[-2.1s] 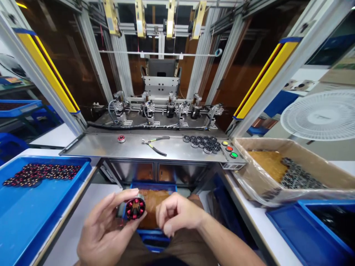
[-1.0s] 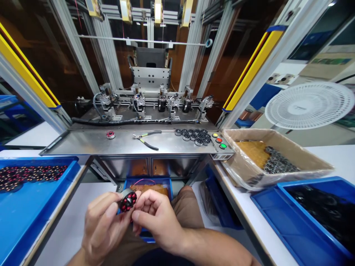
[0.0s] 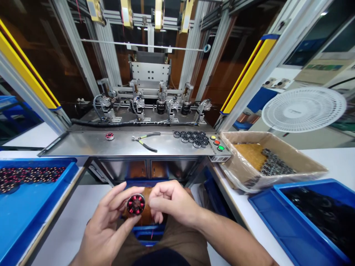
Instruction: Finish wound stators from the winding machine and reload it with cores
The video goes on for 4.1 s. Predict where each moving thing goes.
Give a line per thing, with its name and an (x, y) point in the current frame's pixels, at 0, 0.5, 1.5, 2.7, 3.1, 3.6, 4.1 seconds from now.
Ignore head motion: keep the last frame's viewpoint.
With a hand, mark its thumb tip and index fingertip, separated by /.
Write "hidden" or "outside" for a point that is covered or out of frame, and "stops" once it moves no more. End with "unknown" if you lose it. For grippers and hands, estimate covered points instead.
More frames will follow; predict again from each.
red-wound stator: (136, 204) (138, 211) (135, 209) (130, 213) (134, 218) (132, 219) (131, 219)
left hand: (133, 210)/(122, 185) (140, 215)/(126, 187) (139, 215)/(138, 199) (135, 215)/(133, 202) (138, 222)/(134, 207) stops
right hand: (149, 204)/(152, 206) (143, 223)/(152, 220) (149, 208)/(153, 214) (141, 219)/(145, 217) (146, 213)/(148, 220) (146, 219)/(144, 218) (144, 236)/(142, 214)

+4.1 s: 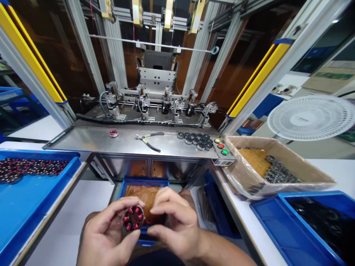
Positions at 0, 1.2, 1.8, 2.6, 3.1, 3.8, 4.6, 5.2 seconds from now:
red-wound stator: (133, 218) (143, 215) (143, 213) (142, 216) (144, 217) (146, 221) (148, 229) (147, 226)
left hand: (139, 221)/(134, 205) (150, 229)/(139, 197) (126, 223)/(133, 214) (144, 230)/(136, 213) (143, 226)/(134, 210) (145, 227)/(150, 212) (145, 207)/(161, 235) (148, 207)/(164, 235)
right hand: (148, 236)/(146, 213) (159, 218)/(153, 222) (156, 206)/(156, 215) (156, 209)/(156, 220) (154, 205)/(156, 217) (156, 241)/(155, 220) (160, 228)/(155, 228) (161, 215)/(157, 220)

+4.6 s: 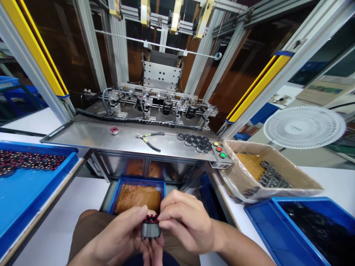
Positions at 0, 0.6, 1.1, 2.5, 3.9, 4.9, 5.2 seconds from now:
red-wound stator: (151, 226) (149, 223) (148, 215) (141, 193) (146, 206) (131, 217) (118, 205)
left hand: (148, 204)/(163, 232) (150, 204)/(166, 232) (146, 194)/(161, 212) (140, 205)/(138, 195) (144, 216)/(150, 197) (129, 228)/(134, 211) (119, 214)/(117, 198)
right hand: (165, 224)/(159, 224) (165, 213)/(161, 217) (166, 205)/(162, 211) (166, 195)/(148, 205) (172, 204)/(172, 202) (154, 226)/(151, 225) (145, 161)/(146, 149)

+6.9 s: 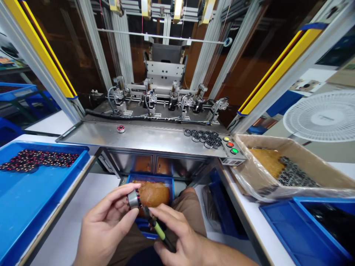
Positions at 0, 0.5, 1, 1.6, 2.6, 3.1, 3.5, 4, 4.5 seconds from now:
red-wound stator: (134, 199) (133, 199) (132, 201) (133, 206) (133, 204) (132, 206) (133, 206) (63, 215) (33, 179)
green and black wire cutters: (158, 228) (157, 223) (157, 219) (158, 217) (162, 233) (159, 232) (163, 227) (165, 159) (157, 136)
left hand: (135, 206)/(133, 189) (127, 204)/(128, 196) (129, 206)/(130, 200) (130, 215)/(134, 208) (122, 215)/(127, 210) (121, 217)/(122, 219) (123, 216)/(124, 214) (54, 222)/(41, 215) (37, 177)/(33, 174)
right hand: (160, 247)/(149, 211) (161, 244)/(146, 207) (160, 237)/(145, 205) (160, 232)/(148, 203) outside/(146, 221) outside/(145, 222) (164, 255)/(149, 223) (166, 168)/(159, 150) (157, 140)/(157, 133)

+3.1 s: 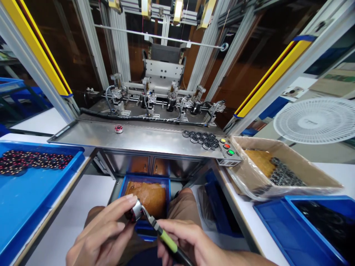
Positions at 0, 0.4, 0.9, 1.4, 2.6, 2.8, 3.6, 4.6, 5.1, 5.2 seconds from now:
red-wound stator: (134, 211) (135, 210) (58, 223) (21, 184) hidden hidden hidden hidden hidden hidden
red-wound stator: (119, 129) (119, 129) (119, 129) (119, 129) (115, 127) (120, 138) (135, 208) (138, 209) stops
green and black wire cutters: (165, 237) (168, 231) (166, 161) (154, 137) (156, 134) (158, 133) (160, 137) stops
left hand: (122, 223)/(126, 225) (124, 221)/(128, 220) (48, 231)/(32, 224) (25, 180)/(21, 177) (122, 126)/(121, 122) (124, 143)/(118, 129) (136, 217)/(124, 193) (146, 216)/(130, 188) (145, 216)/(135, 195) (142, 215)/(138, 198)
right hand: outside/(148, 227) (169, 260)/(152, 228) (167, 170)/(160, 152) (155, 141)/(156, 134) (153, 137)/(155, 133) (152, 141)/(154, 135) (170, 252)/(157, 241) (151, 230)/(158, 227) (154, 208)/(162, 210) (157, 204)/(162, 210)

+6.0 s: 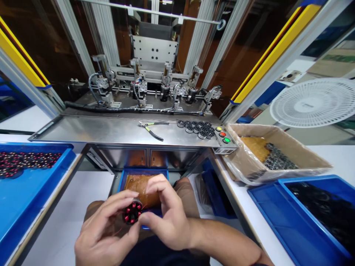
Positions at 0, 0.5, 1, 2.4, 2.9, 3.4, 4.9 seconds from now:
red-wound stator: (132, 212) (127, 207) (129, 214) (135, 230) (135, 219) (133, 218) (144, 209)
left hand: (137, 218)/(132, 204) (132, 212)/(126, 197) (136, 218)/(130, 205) (133, 241)/(141, 210) (143, 226)/(133, 204) (142, 222)/(127, 210) (139, 220)/(151, 207)
right hand: (140, 218)/(148, 202) (139, 220)/(146, 209) (146, 209)/(147, 216) outside/(135, 241) (152, 237)/(147, 233) (151, 226)/(144, 221) (159, 211)/(154, 215)

